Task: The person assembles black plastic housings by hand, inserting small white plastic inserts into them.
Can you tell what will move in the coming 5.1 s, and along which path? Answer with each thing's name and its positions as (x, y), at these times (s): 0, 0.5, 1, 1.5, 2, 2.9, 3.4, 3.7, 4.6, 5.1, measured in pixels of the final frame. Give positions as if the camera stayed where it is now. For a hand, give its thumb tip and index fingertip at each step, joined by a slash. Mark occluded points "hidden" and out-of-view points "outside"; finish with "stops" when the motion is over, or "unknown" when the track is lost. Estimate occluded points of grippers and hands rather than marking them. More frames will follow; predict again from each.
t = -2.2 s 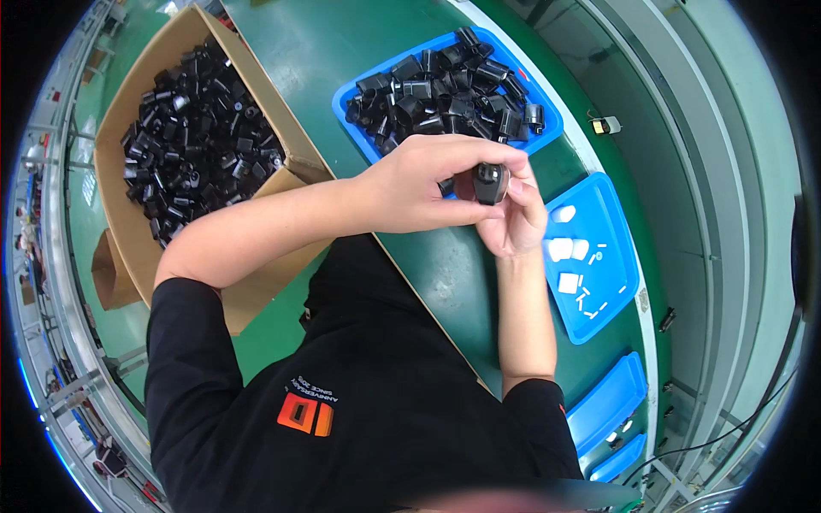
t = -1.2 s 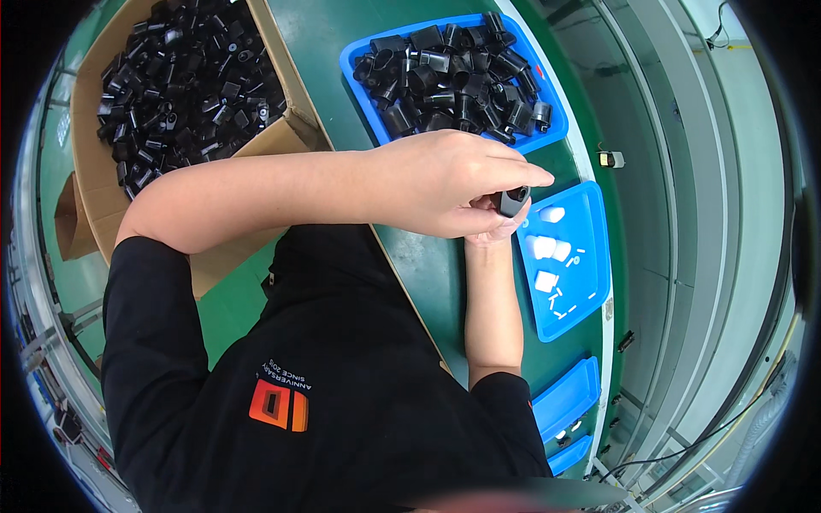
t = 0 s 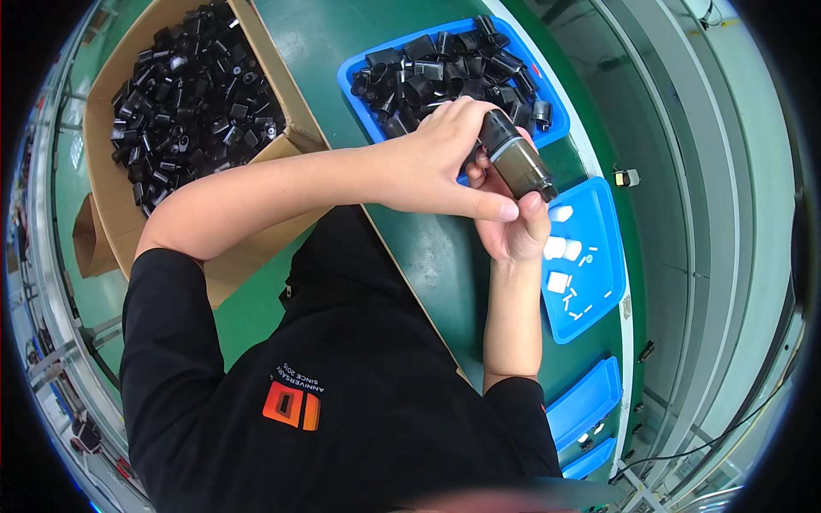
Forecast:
black translucent plastic housing: (525, 171) (522, 192) (640, 207) hidden hidden (643, 314) stops
white insert with battery assembly: (498, 131) (499, 140) (631, 199) hidden hidden hidden hidden hidden hidden hidden
black translucent plastic housing: hidden hidden hidden hidden (186, 180) (441, 121) (449, 133) (453, 142) (488, 185) (492, 194)
white insert with battery assembly: (626, 178) (626, 178) (626, 178) (626, 178) (652, 198) (522, 166) (507, 154) (506, 159) hidden hidden
left hand: (500, 221)/(498, 112) (502, 240)/(497, 124) (400, 113)/(426, 28) (165, 214)/(167, 194) (193, 189)/(189, 171) (443, 149)/(479, 109) (452, 158)/(472, 119) (451, 162)/(473, 128) (485, 207)/(521, 151) (482, 215)/(524, 161)
right hand: (530, 199)/(506, 124) (517, 213)/(507, 140) (623, 209)/(646, 198) (643, 206)/(649, 215) (662, 190)/(671, 191) (508, 177)/(528, 146) (486, 159)/(500, 134) (480, 163)/(492, 142) (500, 153)/(483, 141) (512, 155)/(479, 129)

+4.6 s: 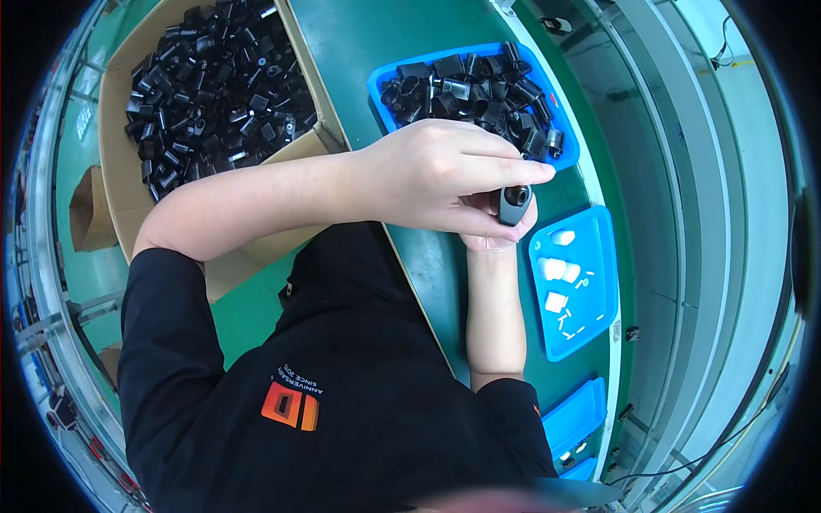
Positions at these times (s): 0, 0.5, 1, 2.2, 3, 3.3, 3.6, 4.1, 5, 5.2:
black translucent plastic housing: (513, 204) (514, 213) (510, 208) (519, 154) (510, 162) (548, 166) (543, 158) (571, 172) hidden hidden
white insert with battery assembly: hidden hidden hidden (486, 131) (479, 140) (501, 133) (496, 128) (508, 139) hidden hidden
white insert with battery assembly: (555, 24) (555, 24) (555, 24) (555, 24) (555, 24) (555, 24) (555, 24) (555, 24) (555, 24) (566, 82)
left hand: (507, 224)/(547, 177) (502, 232)/(548, 186) (501, 226)/(541, 185) (493, 178)/(516, 103) (489, 192)/(518, 129) (489, 133)/(490, 111) (481, 133)/(476, 129) (469, 121)/(468, 118) (165, 239)/(168, 210) (166, 241)/(163, 220)
right hand: (519, 176)/(504, 163) (529, 179)/(501, 152) (525, 179)/(513, 162) (545, 174)/(514, 115) (522, 185)/(496, 128) (552, 168)/(526, 126) (516, 154)/(521, 129) (542, 173)/(553, 148) (615, 108)/(633, 113) (611, 99)/(619, 99)

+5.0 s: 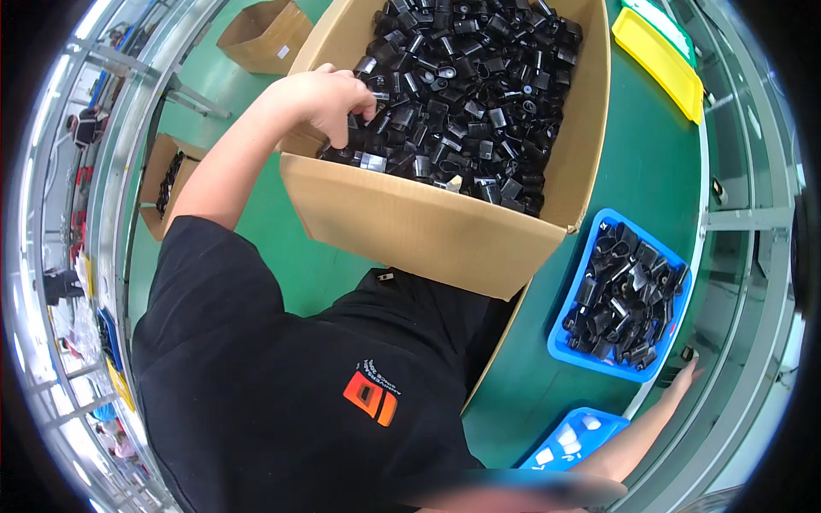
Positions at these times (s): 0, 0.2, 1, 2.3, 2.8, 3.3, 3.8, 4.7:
black translucent plastic housing: hidden (346, 123) (614, 253) (622, 333) (622, 328) (622, 328) (630, 337) (610, 362)
white insert with battery assembly: (689, 353) (698, 354) (688, 432) (634, 386) (635, 372) (636, 369) (638, 367) hidden
left hand: (336, 138)/(359, 117) (333, 139)/(346, 120) (590, 254)/(612, 243) (602, 336)/(646, 341) (605, 338)/(645, 340) (605, 340)/(642, 339) (606, 348)/(648, 343) (601, 372)/(631, 366)
right hand: (696, 358)/(702, 370) (699, 348)/(703, 351) (659, 391)/(686, 369) (620, 381)/(641, 372) (625, 358)/(641, 350) (626, 354)/(639, 346) (631, 354)/(644, 344) (607, 350)/(612, 321)

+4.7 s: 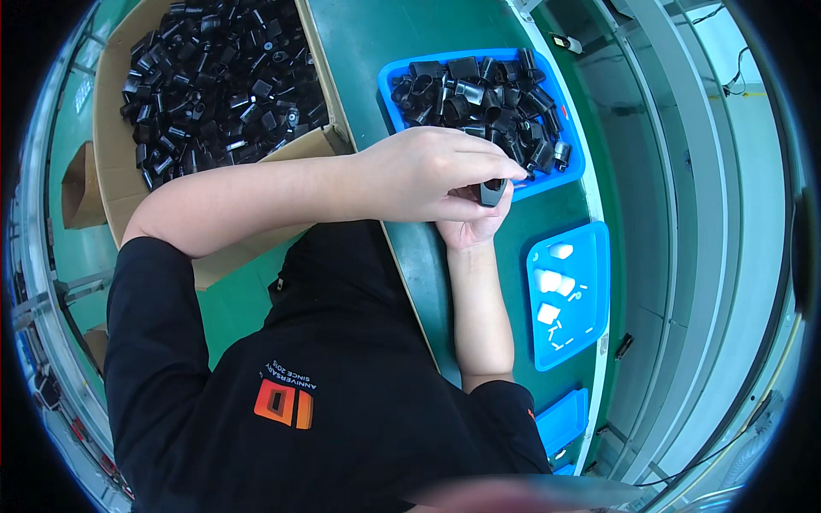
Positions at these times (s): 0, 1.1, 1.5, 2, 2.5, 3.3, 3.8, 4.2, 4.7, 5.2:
black translucent plastic housing: (490, 191) (485, 182) (518, 166) (501, 163) (525, 168) (548, 183) (640, 233) (649, 242) (648, 257) (645, 281)
white insert with battery assembly: hidden hidden (487, 123) (486, 128) (495, 133) (496, 147) (634, 211) hidden hidden hidden
white insert with battery assembly: (567, 44) (567, 44) (567, 44) (567, 44) (567, 44) (567, 44) (567, 44) (567, 44) (613, 110) (646, 184)
left hand: (491, 208)/(518, 177) (483, 211)/(525, 166) (483, 211)/(511, 79) (494, 211)/(501, 98) (493, 196)/(509, 109) (480, 156)/(475, 143) (481, 142)/(493, 132) (385, 106)/(402, 74) (183, 195)/(167, 186) (172, 144)/(175, 129)
right hand: (498, 182)/(478, 154) (522, 189)/(523, 136) (488, 195)/(501, 121) (498, 184)/(488, 129) (526, 187)/(504, 133) (501, 172)/(527, 149) (632, 233)/(641, 221) (635, 222)/(646, 222) (609, 126)/(620, 126) (649, 171)/(643, 162)

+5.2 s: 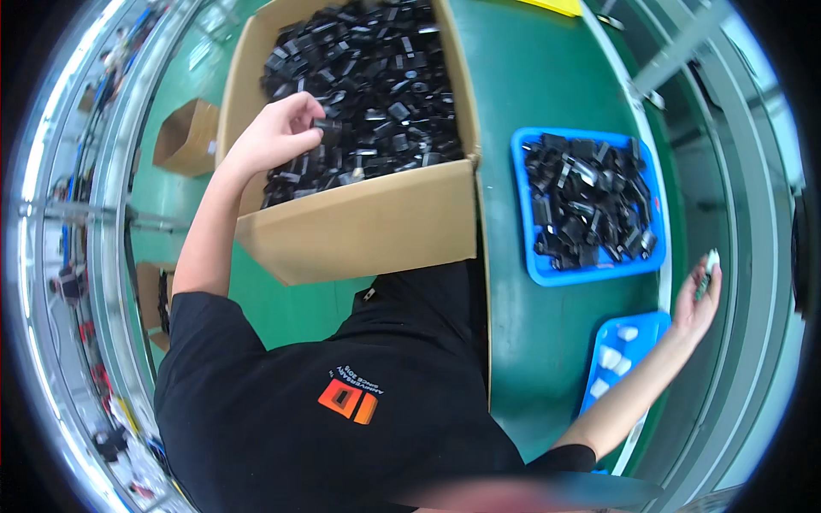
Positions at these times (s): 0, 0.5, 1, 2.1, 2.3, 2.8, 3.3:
black translucent plastic housing: (690, 369) (676, 400) stops
black translucent plastic housing: (326, 131) (583, 182) (584, 203) (587, 222) (585, 229) (598, 240) (605, 278)
white insert with battery assembly: (707, 273) (715, 318) (701, 287) (625, 254) (623, 259) (620, 252) hidden
left hand: (314, 135)/(318, 123) (599, 160)/(603, 166) (564, 220)/(598, 195) (580, 246)/(614, 214) (576, 249)/(612, 221) (585, 260)/(624, 229) (594, 294)/(623, 265)
right hand: (713, 266)/(710, 257) (684, 281)/(687, 259) (676, 279)/(686, 259) (606, 246)/(618, 232) (602, 251)/(614, 232) (614, 249)/(618, 224) (613, 271)/(605, 249)

